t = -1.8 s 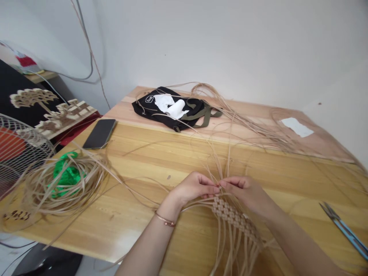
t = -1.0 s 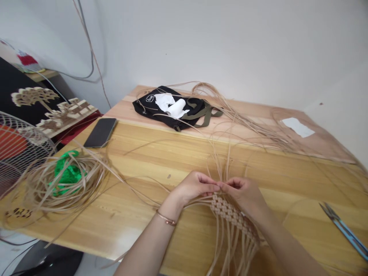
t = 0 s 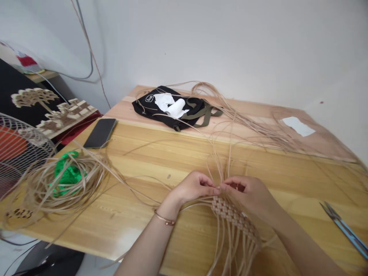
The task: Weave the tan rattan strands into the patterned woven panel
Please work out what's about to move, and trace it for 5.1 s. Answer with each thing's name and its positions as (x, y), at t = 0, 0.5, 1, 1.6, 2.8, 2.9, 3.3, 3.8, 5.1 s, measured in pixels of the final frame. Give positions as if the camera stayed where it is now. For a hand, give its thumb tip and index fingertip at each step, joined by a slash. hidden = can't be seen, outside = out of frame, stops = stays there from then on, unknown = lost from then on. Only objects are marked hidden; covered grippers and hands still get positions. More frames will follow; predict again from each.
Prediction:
tan woven rattan panel with loose strands: (233, 217) (235, 219) (236, 219) (235, 219) (244, 225) (245, 225) (246, 219) (250, 230) (246, 231)
left hand: (223, 193)/(218, 195) (225, 196)/(216, 197) (225, 197)/(219, 197) (215, 194)/(218, 194) (231, 190)/(223, 194) (232, 189)/(225, 195) (233, 181)/(230, 185) (234, 184)/(236, 185) (233, 198)/(228, 192)
right hand: (222, 186)/(221, 190) (219, 186)/(217, 192) (218, 188)/(220, 192) (221, 194)/(216, 190) (233, 196)/(231, 202) (233, 196)/(232, 203) (227, 186)/(227, 188) (228, 194)/(227, 194) (225, 191)/(224, 195)

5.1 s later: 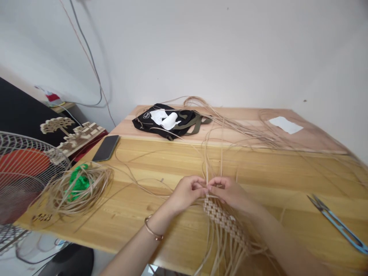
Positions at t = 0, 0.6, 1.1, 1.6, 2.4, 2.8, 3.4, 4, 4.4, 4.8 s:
left hand: (212, 192)/(210, 188) (211, 195)/(210, 196) (208, 198)/(209, 200) (208, 201)/(209, 200) (208, 212)/(208, 206) (207, 210)/(207, 200) (209, 207)/(207, 204) (207, 201)/(207, 195) (207, 200)/(207, 196) (208, 198)/(207, 195)
right hand: (207, 187)/(208, 192) (207, 185)/(207, 187) (209, 187)/(209, 190) (206, 196)/(210, 195) (205, 196)/(210, 198) (205, 192)/(210, 197) (204, 192)/(209, 194) (206, 192)/(211, 196) (206, 191)/(210, 193) (206, 187)/(208, 189)

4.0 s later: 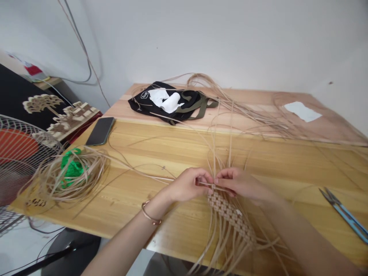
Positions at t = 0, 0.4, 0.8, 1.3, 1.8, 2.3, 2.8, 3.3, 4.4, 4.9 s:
left hand: (214, 194)/(213, 186) (214, 192)/(214, 188) (215, 190)/(213, 186) (214, 188)/(213, 186) (208, 189)/(214, 185) (201, 186)/(208, 183) (191, 182)/(195, 182) (195, 184)/(203, 173) (144, 159)/(140, 150) (149, 163)/(154, 155)
right hand: (213, 183)/(217, 188) (213, 183)/(217, 184) (213, 178)/(215, 180) (211, 177)/(212, 178) (215, 178)/(217, 181) (218, 178)/(220, 183) (216, 175)/(214, 185) (207, 185)/(209, 187) unknown

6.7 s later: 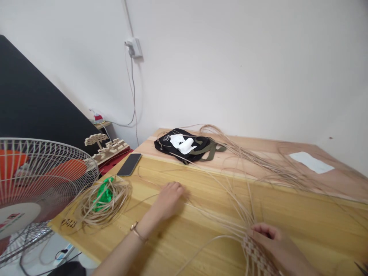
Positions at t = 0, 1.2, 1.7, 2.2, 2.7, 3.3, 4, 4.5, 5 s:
tan woven rattan panel with loose strands: (258, 257) hidden hidden (251, 249) (247, 257) stops
left hand: (178, 199)/(185, 194) (168, 182)/(169, 182) (159, 170)/(161, 171) (156, 169)/(157, 170) (150, 168)/(151, 170) (146, 167)/(148, 168) (146, 163)/(148, 164) (136, 159)/(140, 159) (132, 154)/(132, 153)

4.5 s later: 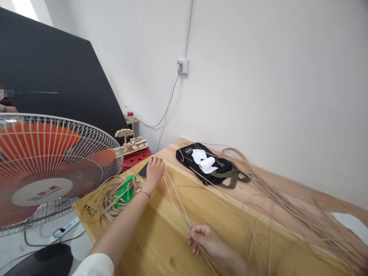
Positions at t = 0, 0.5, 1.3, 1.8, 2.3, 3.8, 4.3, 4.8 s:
left hand: (162, 165)/(165, 167) (159, 159)/(159, 159) (171, 161)/(175, 162) (166, 156)/(169, 157) (167, 180)/(159, 170) outside outside outside
right hand: (188, 230)/(189, 240) (187, 228)/(189, 236) (189, 231)/(190, 239) (188, 227)/(189, 236) (264, 234)/(249, 235) outside outside outside

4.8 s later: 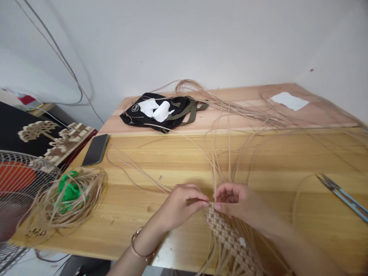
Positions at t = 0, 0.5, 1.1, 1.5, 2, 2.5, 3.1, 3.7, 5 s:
tan woven rattan panel with loose strands: (229, 238) (230, 238) (232, 241) (229, 240) (231, 243) (222, 229) (230, 239) (233, 239) (236, 237)
left hand: (209, 204)/(212, 204) (209, 204)/(211, 207) (210, 207)/(212, 208) (209, 207)/(212, 208) (214, 209)/(217, 213) (220, 206)/(220, 204) (220, 208)/(219, 207) (221, 208)/(220, 207) (219, 213)/(220, 204)
right hand: (213, 206)/(216, 202) (215, 204)/(212, 194) (219, 210)/(214, 197) (217, 203)/(214, 200) (213, 204)/(218, 205) (211, 201)/(217, 204) (215, 198)/(222, 204) (223, 209)/(225, 210) (224, 203)/(226, 210)

